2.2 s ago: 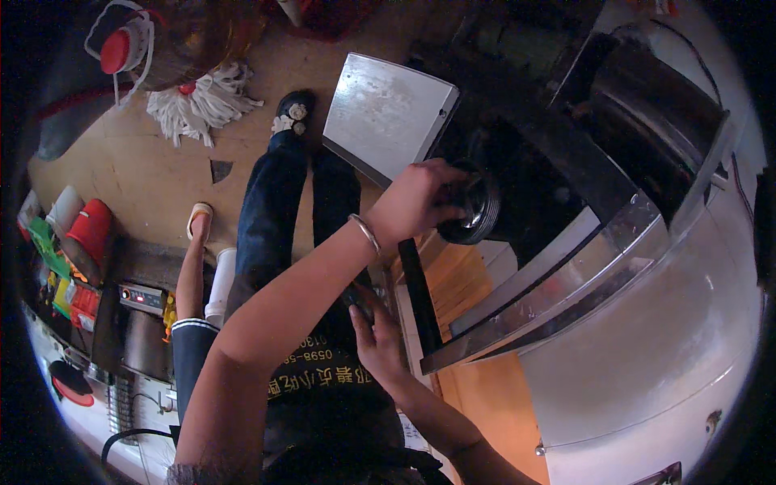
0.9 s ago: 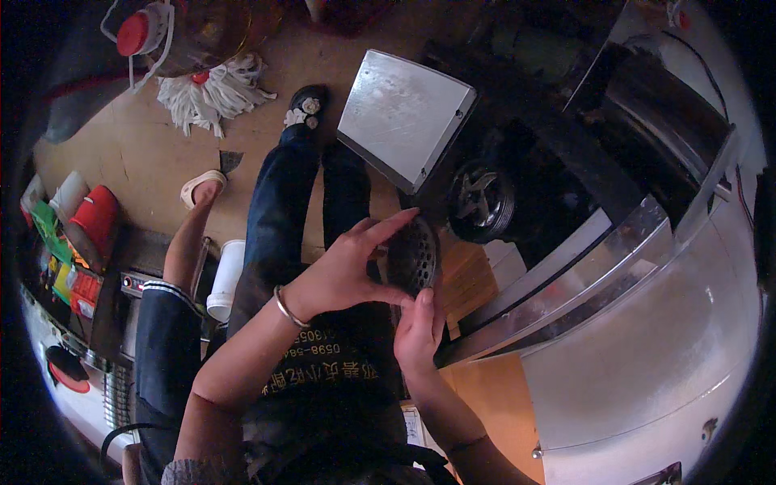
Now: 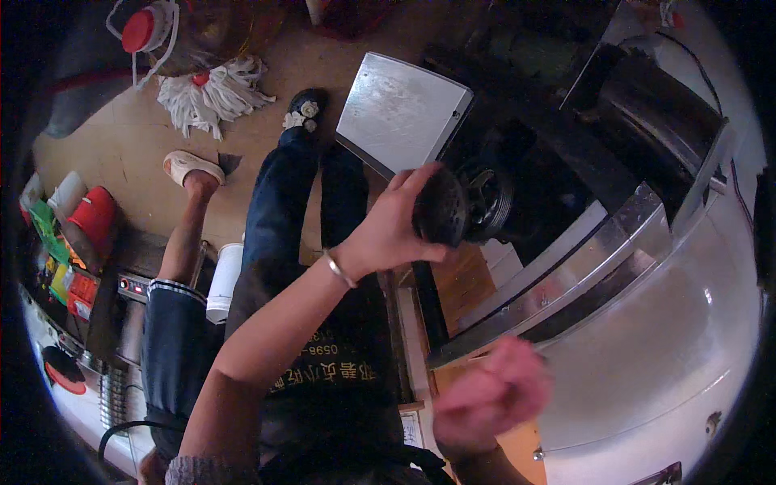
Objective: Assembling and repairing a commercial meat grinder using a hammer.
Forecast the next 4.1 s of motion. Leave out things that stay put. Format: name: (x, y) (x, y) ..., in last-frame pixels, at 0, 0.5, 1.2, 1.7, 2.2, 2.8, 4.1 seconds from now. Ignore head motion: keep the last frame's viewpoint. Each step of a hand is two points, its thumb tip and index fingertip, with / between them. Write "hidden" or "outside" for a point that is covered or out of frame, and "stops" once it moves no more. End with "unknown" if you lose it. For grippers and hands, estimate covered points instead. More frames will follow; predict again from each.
round perforated grinder plate: (441, 209) (471, 193) (471, 192) (472, 194) (472, 194) (470, 192) hidden
left hand: (450, 257)/(438, 163) (475, 240)/(471, 149) (483, 237)/(470, 167) (480, 227)/(470, 156) (488, 222)/(475, 172) (491, 215)/(474, 168) (296, 133)/(326, 126)
right hand: (509, 394)/(547, 346) (557, 322)/(603, 301) (548, 324)/(594, 303) (549, 324)/(582, 305) (540, 324)/(576, 304) (537, 325)/(571, 307) (382, 394)/(411, 397)

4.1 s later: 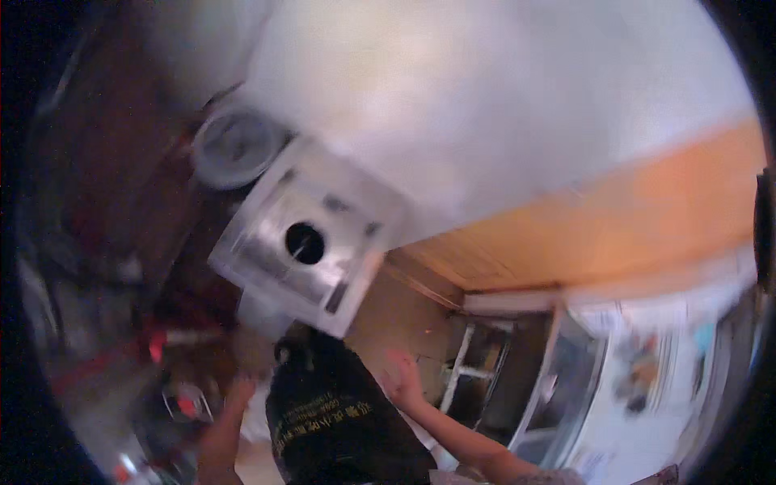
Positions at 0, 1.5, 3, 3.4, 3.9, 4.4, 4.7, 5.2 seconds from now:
metal grinder locking ring: hidden (489, 466) (282, 409) (269, 325) (278, 306) (278, 301) (274, 298) (288, 291)
left hand: (256, 365)/(255, 351) (389, 397)/(384, 392) (243, 409)/(268, 394) (251, 319)/(262, 316) (260, 297)/(261, 293) (261, 296)/(261, 295) (273, 301)/(251, 291) (283, 316)/(249, 287)
right hand: (385, 374)/(389, 355) (493, 472)/(491, 471) (317, 415)/(309, 402) (291, 342)/(289, 325) (301, 322)/(306, 314) (303, 322)/(311, 315) (298, 322)/(299, 317) (313, 309)/(295, 309)

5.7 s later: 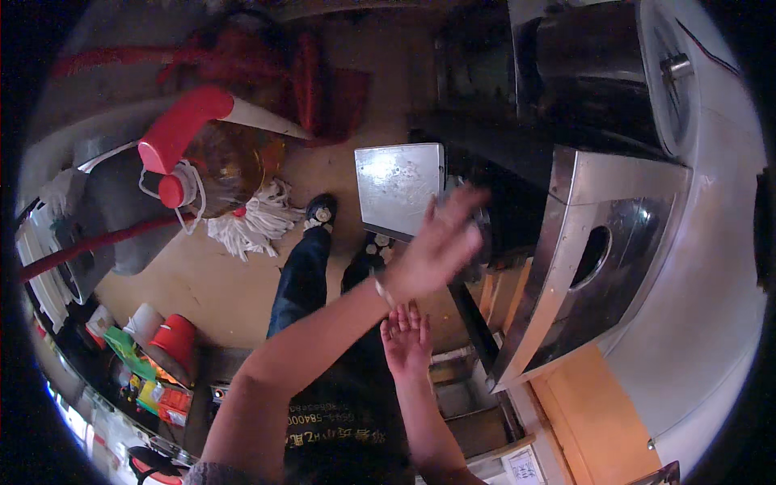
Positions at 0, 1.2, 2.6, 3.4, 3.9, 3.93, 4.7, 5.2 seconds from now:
left hand: (485, 245)/(477, 194) (421, 175)/(440, 195) (435, 207)/(437, 216) (435, 203)/(450, 229) (489, 297)/(494, 228) (485, 303)/(493, 235) (480, 205)/(471, 202) (487, 222)/(464, 195)
right hand: (427, 319)/(414, 305) (403, 322)/(391, 308) (402, 321)/(390, 309) (391, 320)/(381, 306) (394, 326)/(385, 311) (394, 325)/(385, 311) (484, 291)/(453, 266) (487, 291)/(458, 258)

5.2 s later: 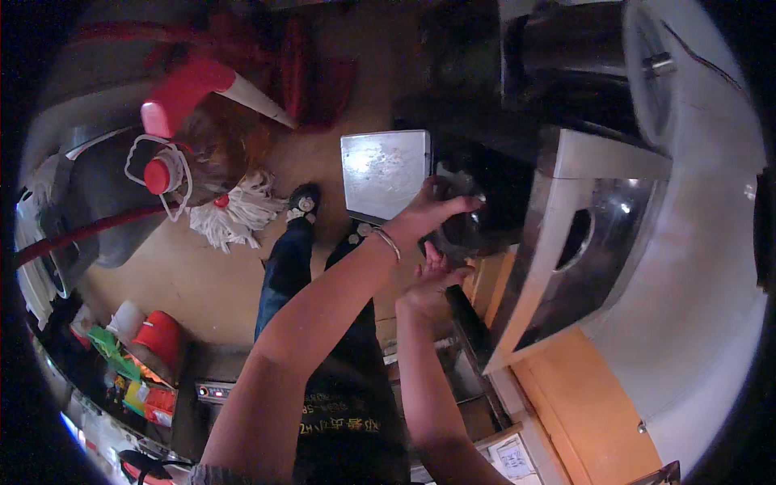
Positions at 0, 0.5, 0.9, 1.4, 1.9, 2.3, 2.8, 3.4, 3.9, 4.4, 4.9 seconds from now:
claw hammer with yellow and black handle: hidden hidden hidden hidden hidden hidden outside outside (364, 476) (352, 464) (345, 465)
left hand: (475, 205)/(451, 182) (211, 275)/(190, 246) unknown
right hand: (474, 274)/(444, 243) (296, 228)/(297, 199) unknown

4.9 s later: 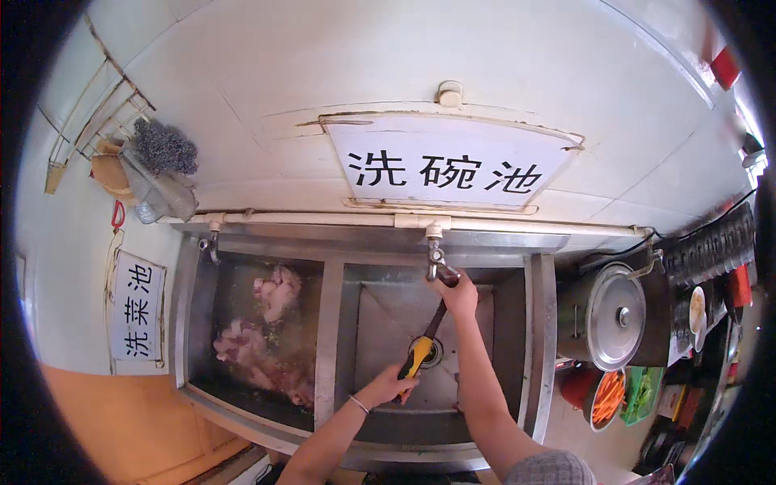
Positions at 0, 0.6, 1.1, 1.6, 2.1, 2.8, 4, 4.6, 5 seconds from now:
claw hammer with yellow and black handle: (428, 336) (412, 325) (409, 359) (446, 362) outside outside outside outside outside
left hand: (419, 381)/(417, 378) (417, 370)/(413, 372) (416, 398)/(414, 404) (370, 474)/(359, 463) outside outside outside outside outside
right hand: (428, 284)/(445, 273) (450, 305)/(456, 291) (431, 336)/(436, 320) (421, 374)/(419, 366) outside outside outside outside outside

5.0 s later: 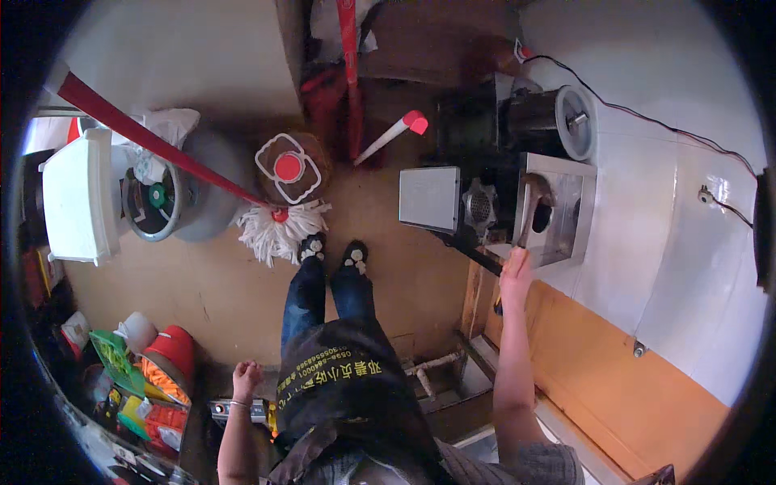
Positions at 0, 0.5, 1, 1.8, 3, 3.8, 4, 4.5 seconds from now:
claw hammer with yellow and black handle: (521, 242) (505, 258) (497, 269) (496, 257) (492, 279) (451, 296) (444, 288) (441, 281)
left hand: (254, 363)/(254, 364) (253, 361)/(254, 363) (251, 365)/(251, 367) (249, 367)/(251, 369) (241, 358)/(243, 361) (263, 311)/(258, 306) (293, 310)/(277, 296) (302, 318)/(286, 297)
right hand: (516, 252)/(510, 254) (501, 266)/(503, 264) (496, 265)/(490, 270) (496, 260)/(486, 267) (489, 283)/(481, 288) (451, 298)/(441, 298) (444, 293)/(432, 291) (441, 281)/(431, 282)

